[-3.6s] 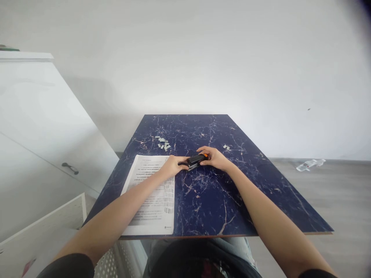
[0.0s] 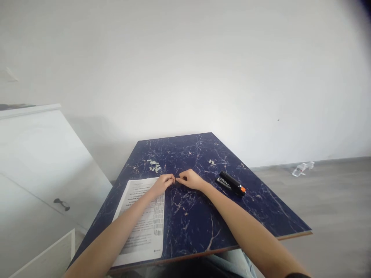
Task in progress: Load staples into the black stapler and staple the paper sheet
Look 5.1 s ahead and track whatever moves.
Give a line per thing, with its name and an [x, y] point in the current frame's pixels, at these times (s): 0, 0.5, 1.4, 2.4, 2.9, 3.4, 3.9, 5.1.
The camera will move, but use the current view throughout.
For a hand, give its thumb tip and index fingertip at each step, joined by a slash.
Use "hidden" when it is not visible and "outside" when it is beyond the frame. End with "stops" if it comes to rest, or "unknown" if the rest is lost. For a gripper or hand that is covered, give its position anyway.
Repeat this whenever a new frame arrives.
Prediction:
black stapler with orange button: [231, 185] [231, 185] [231, 185] [231, 185] [231, 185] [231, 185] [227, 185] [180, 173]
left hand: [173, 181]/[173, 185] [177, 180]/[176, 184] [178, 182]/[178, 186] [177, 184]/[178, 187] [177, 184]/[178, 187] [178, 184]/[178, 187] [177, 184]/[178, 187] [172, 174]/[175, 175]
right hand: [178, 180]/[187, 182] [182, 179]/[190, 181] [182, 182]/[189, 184] [181, 184]/[187, 185] [183, 187]/[187, 187] [190, 188]/[197, 184] [218, 182]/[219, 175] [183, 174]/[177, 171]

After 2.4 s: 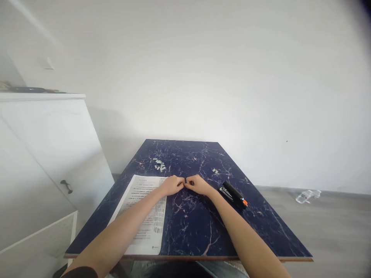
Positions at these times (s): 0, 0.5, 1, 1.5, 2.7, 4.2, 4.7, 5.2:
black stapler with orange button: [233, 196] [233, 196] [233, 196] [231, 194] [187, 175] [191, 177] stops
left hand: [182, 184]/[182, 187] [183, 184]/[182, 188] [183, 184]/[183, 187] [182, 184]/[183, 187] [179, 174]/[181, 175] [162, 169]/[160, 164] [161, 170]/[160, 167] [156, 173]/[160, 171]
right hand: [187, 185]/[192, 187] [188, 188]/[192, 188] [194, 190]/[202, 187] [222, 190]/[223, 183] [189, 176]/[184, 172] [201, 172]/[202, 179] stops

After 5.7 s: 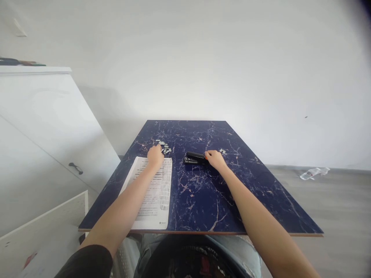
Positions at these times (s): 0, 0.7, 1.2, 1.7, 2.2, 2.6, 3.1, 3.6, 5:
small strip of staples: hidden [162, 146] hidden hidden hidden hidden hidden hidden [180, 156]
left hand: [159, 153]/[162, 150] [166, 149]/[166, 143] [187, 160]/[185, 157] [187, 159]/[186, 158] [180, 159]/[181, 158] [178, 150]/[180, 148] [181, 152]/[183, 150] [182, 153]/[186, 149] [185, 158]/[186, 156]
right hand: [206, 153]/[208, 160] [206, 153]/[209, 159] [198, 153]/[199, 154] [195, 161]/[193, 155] stops

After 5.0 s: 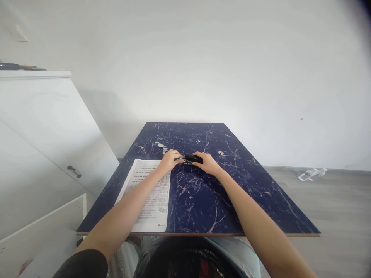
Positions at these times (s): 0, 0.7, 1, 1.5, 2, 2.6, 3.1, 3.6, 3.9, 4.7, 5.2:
left hand: [184, 160]/[184, 159] [184, 160]/[184, 160] [184, 161]/[184, 160] [182, 161]/[183, 160] [173, 155]/[176, 156] [175, 156]/[178, 157] [177, 157]/[179, 158] [180, 158]/[181, 158] [181, 159]/[180, 158] [182, 159]/[180, 158] [180, 162]/[181, 161]

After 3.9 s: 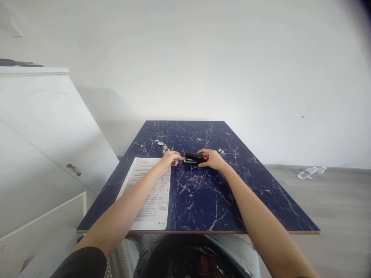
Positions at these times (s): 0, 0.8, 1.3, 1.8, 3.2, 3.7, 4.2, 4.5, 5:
printed paper sheets: [146, 192] [146, 192] [146, 192] [146, 192] [163, 185] [175, 169] [188, 149] [184, 149] [167, 145]
left hand: [181, 157]/[181, 156] [182, 157]/[180, 156] [180, 160]/[181, 159] [172, 161]/[175, 159] [182, 149]/[182, 152] [172, 137]/[165, 126] [173, 144]/[171, 133] [172, 155]/[174, 144] [159, 150]/[159, 138]
right hand: [200, 166]/[198, 155] [200, 165]/[197, 156] [197, 165]/[197, 158] [196, 164]/[199, 160] [196, 153]/[200, 152] [188, 157]/[187, 159] [205, 143]/[200, 143] [203, 144]/[197, 144] [196, 163]/[196, 156]

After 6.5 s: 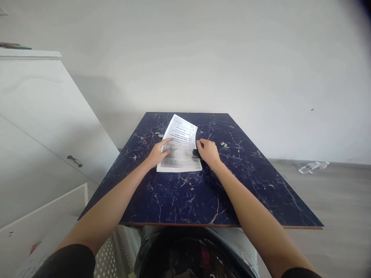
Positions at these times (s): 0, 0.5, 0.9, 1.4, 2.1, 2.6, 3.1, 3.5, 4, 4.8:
black stapler with orange button: [198, 154] [197, 154] [197, 155] [203, 153] [198, 153] [201, 153] [202, 153] [207, 153] stops
printed paper sheets: [179, 146] [178, 145] [179, 145] [179, 145] [180, 146] [178, 147] [174, 158] [177, 158] [172, 166] [172, 178]
left hand: [171, 150]/[174, 139] [169, 149]/[172, 138] [170, 149]/[173, 138] [170, 149]/[173, 139] [170, 150]/[173, 138] [168, 150]/[172, 139] [165, 158]/[169, 148] [168, 158]/[172, 149] [159, 167]/[167, 157] [156, 179]/[169, 165]
right hand: [199, 143]/[199, 149] [198, 146]/[196, 150] [196, 149]/[195, 149] [194, 149]/[193, 148] [196, 142]/[196, 147] [197, 159]/[202, 157] [201, 158]/[205, 156] [206, 158]/[209, 156] stops

